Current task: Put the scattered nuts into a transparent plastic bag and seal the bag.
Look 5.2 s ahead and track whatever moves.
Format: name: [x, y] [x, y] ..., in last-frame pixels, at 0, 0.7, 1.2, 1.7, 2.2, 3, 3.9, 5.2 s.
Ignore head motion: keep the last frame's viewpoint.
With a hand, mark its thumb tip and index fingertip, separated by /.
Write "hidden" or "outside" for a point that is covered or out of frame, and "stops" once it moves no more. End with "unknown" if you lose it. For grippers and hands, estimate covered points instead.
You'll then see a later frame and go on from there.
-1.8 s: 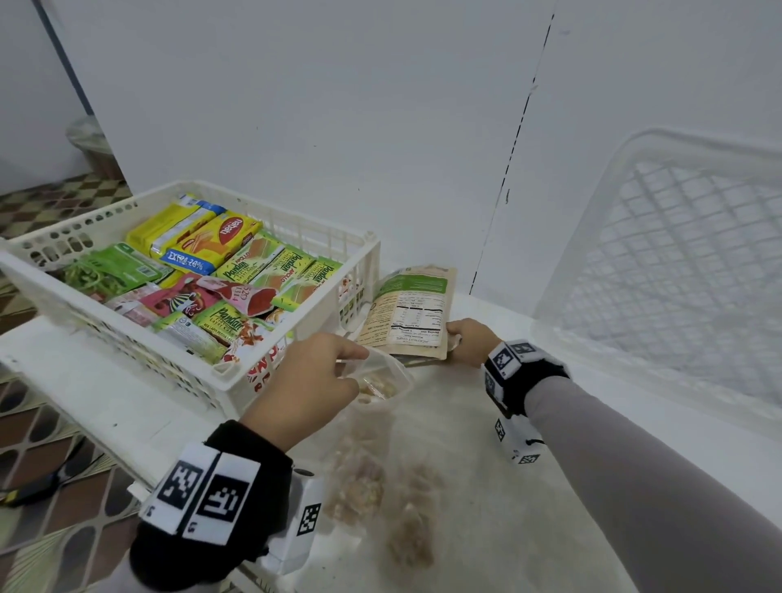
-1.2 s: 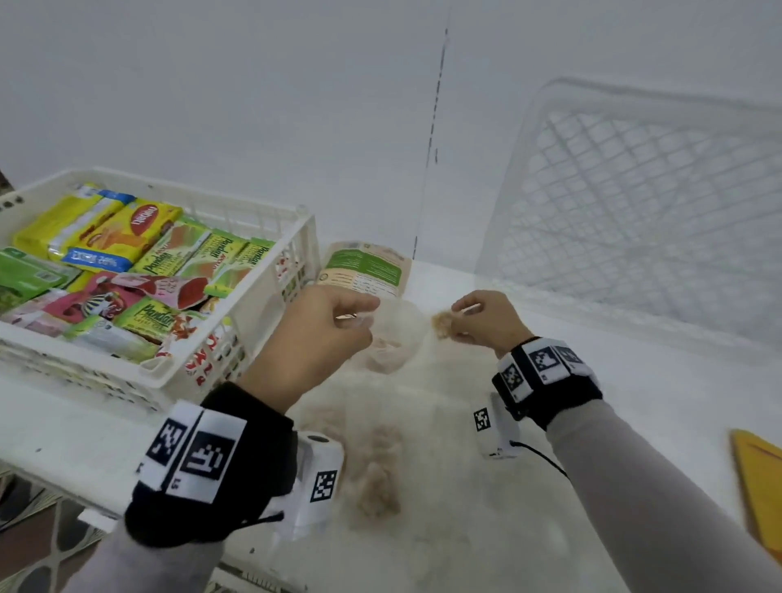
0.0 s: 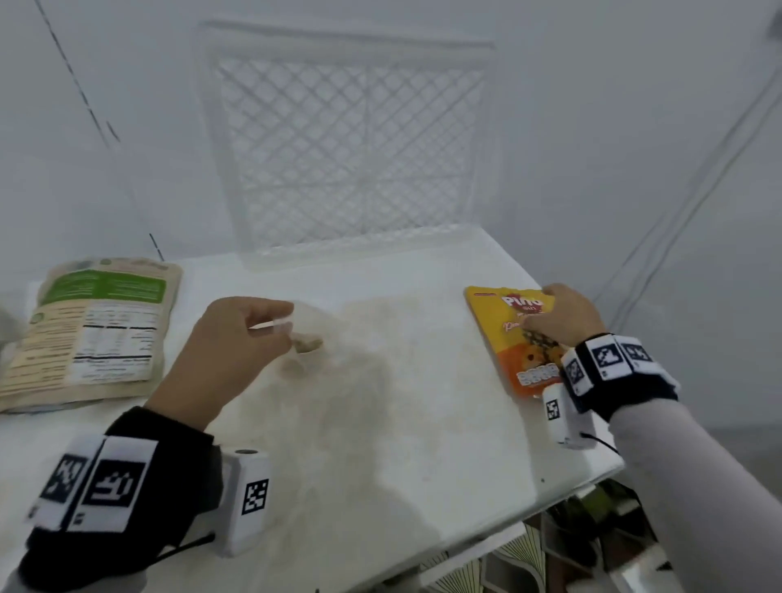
yellow pineapple biscuit pouch: [517, 337] [528, 335] [368, 284] [361, 297] stops
clear plastic bag of nuts: [303, 337] [304, 335] [308, 339] [300, 339] [289, 335] [263, 344] [228, 376] [231, 392]
left hand: [291, 336]/[297, 305] [285, 337]/[293, 307] [278, 344]/[289, 311] [261, 349]/[273, 315] [245, 325]/[258, 300] [257, 360]/[263, 371] [128, 353]/[157, 341] [154, 357]/[157, 354]
right hand: [522, 324]/[542, 297] [542, 332]/[551, 344] [386, 293]/[385, 297] [378, 302]/[397, 314] [313, 352]/[283, 326] [237, 314]/[270, 344] [227, 314]/[219, 316] [220, 341]/[216, 347]

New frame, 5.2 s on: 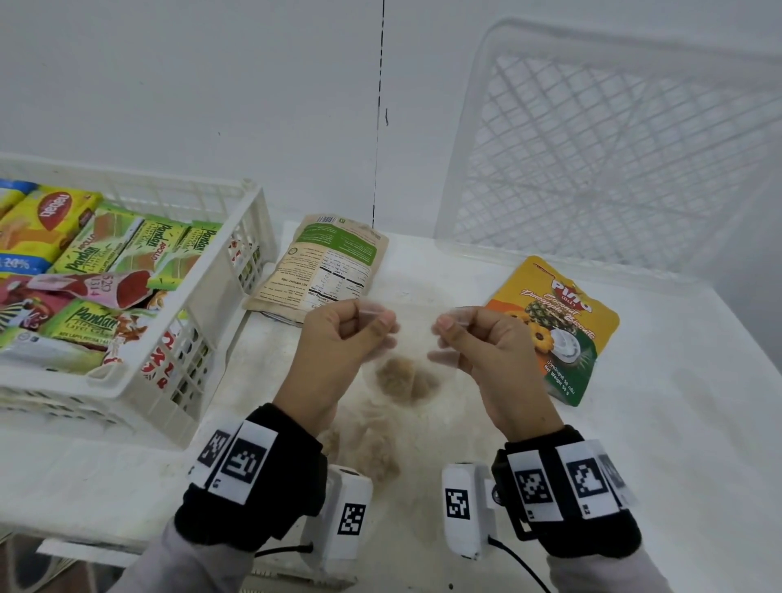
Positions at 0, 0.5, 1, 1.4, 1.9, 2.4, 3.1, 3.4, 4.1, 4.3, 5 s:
jackfruit chips pouch: [323, 268] [323, 268] [323, 268] [323, 268] [323, 268] [334, 273] [344, 238] [352, 241] [359, 255] [362, 258] [362, 241]
clear plastic bag of nuts: [407, 364] [408, 374] [439, 366] [448, 453] [447, 455] [447, 455] [447, 455] [447, 455] [447, 455] [457, 477] [414, 239]
left hand: [389, 316]/[392, 315] [402, 326]/[407, 322] [389, 292]/[422, 299] [442, 379]/[439, 384] [340, 295]/[321, 278] [303, 266]/[276, 267] [320, 239]/[307, 229] [312, 231]/[319, 220] [305, 269]/[339, 217] [308, 272]/[344, 220] [315, 247]/[354, 201]
right hand: [439, 321]/[435, 326] [422, 330]/[416, 336] [477, 318]/[440, 314] [463, 430]/[449, 423] [464, 338]/[470, 306] [360, 301]/[363, 294] [357, 242]/[370, 232] [386, 220]/[412, 253] [440, 473]/[403, 368] [450, 505]/[412, 395] [406, 244]/[430, 188]

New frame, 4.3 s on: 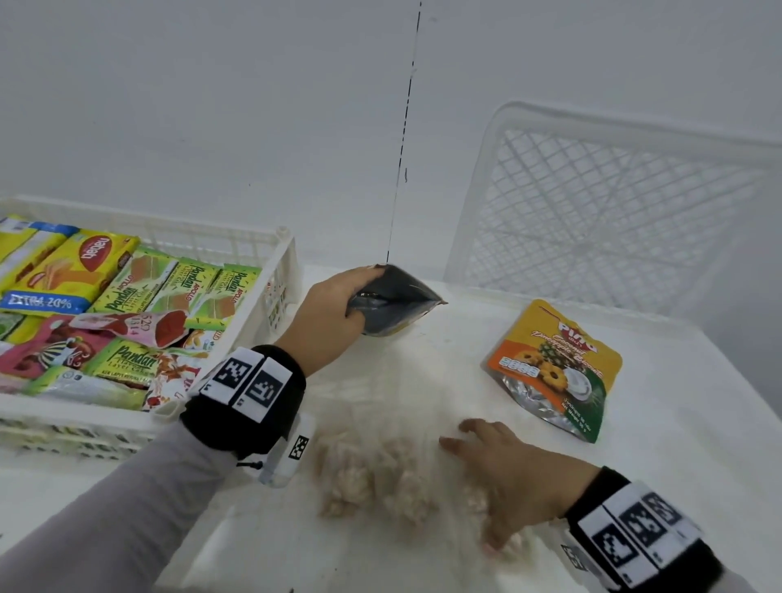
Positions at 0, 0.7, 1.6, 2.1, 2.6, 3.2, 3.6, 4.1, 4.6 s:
jackfruit chips pouch: [393, 301] [390, 283] [374, 274] [376, 275] [393, 306] [392, 316] [396, 319] [393, 316] [373, 329]
clear plastic bag of nuts: [491, 514] [458, 287] hidden hidden hidden [370, 319] [372, 326] [371, 326] hidden
clear plastic bag of nuts: [406, 482] [406, 482] [406, 482] [406, 482] [406, 482] [406, 482] [400, 489] [413, 455] [390, 280]
left hand: [346, 313]/[380, 267] [356, 291]/[390, 250] [359, 281]/[391, 241] [366, 303]/[411, 260] [355, 319]/[405, 283] [355, 318]/[396, 278] [353, 319]/[396, 280] [350, 321]/[393, 278] [365, 307]/[403, 278]
right hand: [485, 543]/[439, 433] [448, 291]/[471, 243] [363, 292]/[362, 273] [374, 304]/[382, 282] [370, 331]/[366, 325] [399, 486]/[367, 409] [407, 523]/[369, 414] [407, 496]/[390, 424] [381, 298]/[418, 250]

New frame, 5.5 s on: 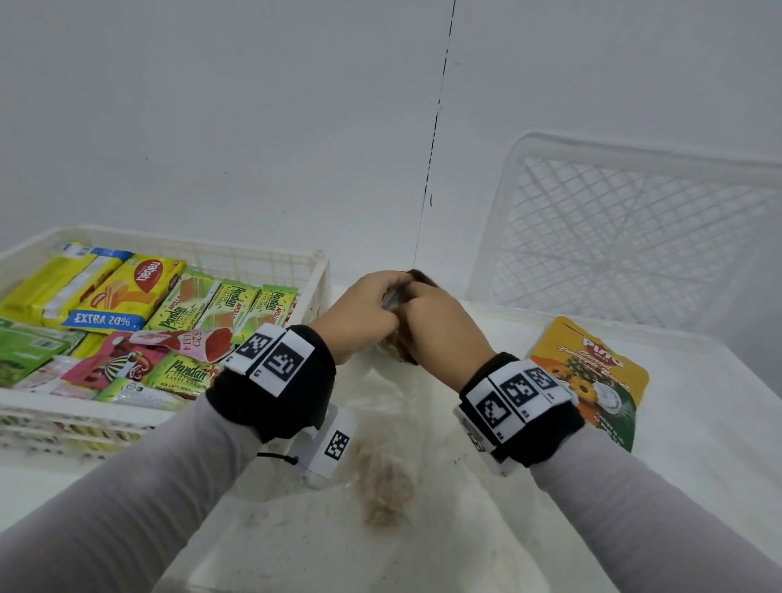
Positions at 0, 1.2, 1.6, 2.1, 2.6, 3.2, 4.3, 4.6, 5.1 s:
jackfruit chips pouch: [403, 320] [430, 317] [423, 320] [413, 320] [414, 324] [407, 327] [409, 324] [412, 334] [409, 333]
clear plastic bag of nuts: [384, 482] [384, 482] [384, 482] [384, 482] [384, 482] [384, 482] [465, 353] [459, 259] [421, 312]
left hand: [386, 326]/[427, 291] [443, 348]/[439, 307] [436, 341]/[417, 322] [421, 354]/[405, 328] [416, 367]/[401, 335] [403, 350]/[393, 327] [396, 354]/[390, 331] [411, 358]/[397, 324] [432, 352]/[426, 320]
right hand: [394, 327]/[392, 321] [444, 302]/[451, 316] [430, 316]/[409, 317] [405, 318]/[398, 314] [416, 301]/[415, 300] [410, 273]/[391, 281] [465, 390]/[474, 317] [465, 291]/[478, 225] [440, 325]/[439, 321]

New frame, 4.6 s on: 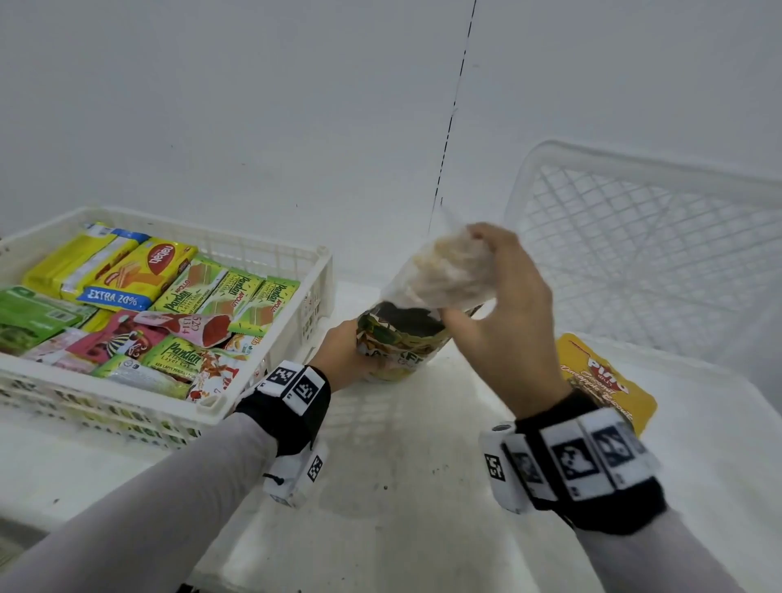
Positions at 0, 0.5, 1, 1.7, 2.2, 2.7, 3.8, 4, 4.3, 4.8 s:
jackfruit chips pouch: [403, 339] [394, 338] [397, 331] [398, 338] [404, 352] [394, 371] [408, 396] [415, 390] [425, 382] [427, 383]
clear plastic bag of nuts: [442, 269] [406, 318] hidden hidden hidden hidden hidden hidden hidden hidden
left hand: [399, 363]/[390, 327] [415, 359]/[412, 326] [405, 343]/[405, 326] [399, 359]/[407, 320] [412, 353]/[412, 327] [393, 338]/[390, 319] [369, 322]/[377, 332] [367, 313]/[372, 307] [373, 303]/[380, 314] [371, 299]/[380, 308]
right hand: [447, 302]/[462, 235] [425, 333]/[422, 330] [383, 375]/[397, 350] [422, 323]/[419, 336] [412, 312]/[422, 324] [412, 306]/[396, 299] [438, 348]/[428, 345] [464, 334]/[448, 330] [478, 324]/[470, 312] [493, 321]/[481, 320]

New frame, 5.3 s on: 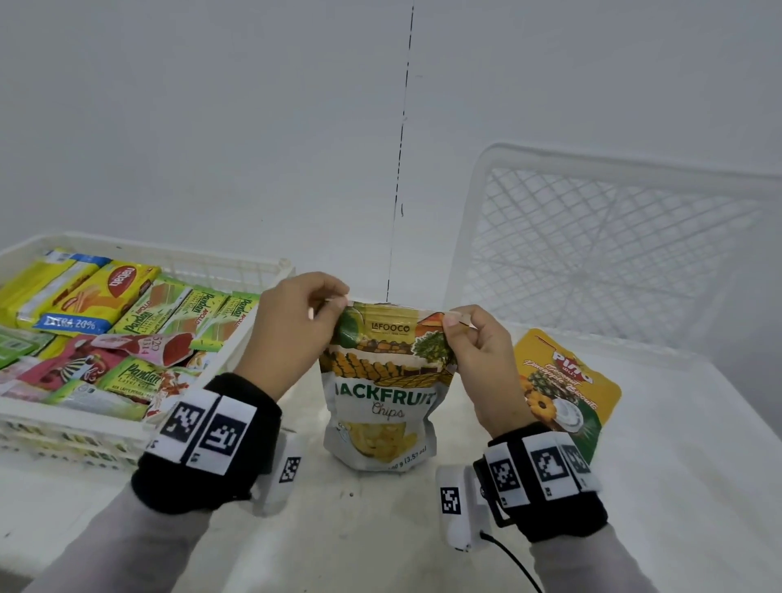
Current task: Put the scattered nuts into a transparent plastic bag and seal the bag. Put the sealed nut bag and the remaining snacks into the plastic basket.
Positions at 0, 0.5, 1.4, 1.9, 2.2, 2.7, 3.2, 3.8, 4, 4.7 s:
jackfruit chips pouch: [385, 388] [385, 393] [381, 400] [395, 388] [390, 379] [389, 384] [389, 383] [358, 318] [274, 262] outside
yellow pineapple biscuit pouch: [562, 394] [562, 394] [562, 394] [562, 394] [563, 399] [560, 395] [558, 399] [495, 346] [398, 298] outside
left hand: [340, 295]/[349, 289] [395, 304]/[394, 310] [415, 318]/[402, 328] [426, 307]/[417, 317] [418, 294]/[409, 298] [413, 298]/[404, 305] [411, 299]/[401, 310] [373, 239]/[365, 249] [275, 156]/[271, 170] outside
right hand: [446, 310]/[435, 322] [439, 318]/[434, 324] [418, 325]/[423, 338] [595, 368]/[614, 371] [583, 390]/[626, 398] [570, 389]/[592, 401] [580, 381]/[584, 383] [543, 321]/[533, 318] [497, 287]/[488, 278] [175, 308]/[175, 291]

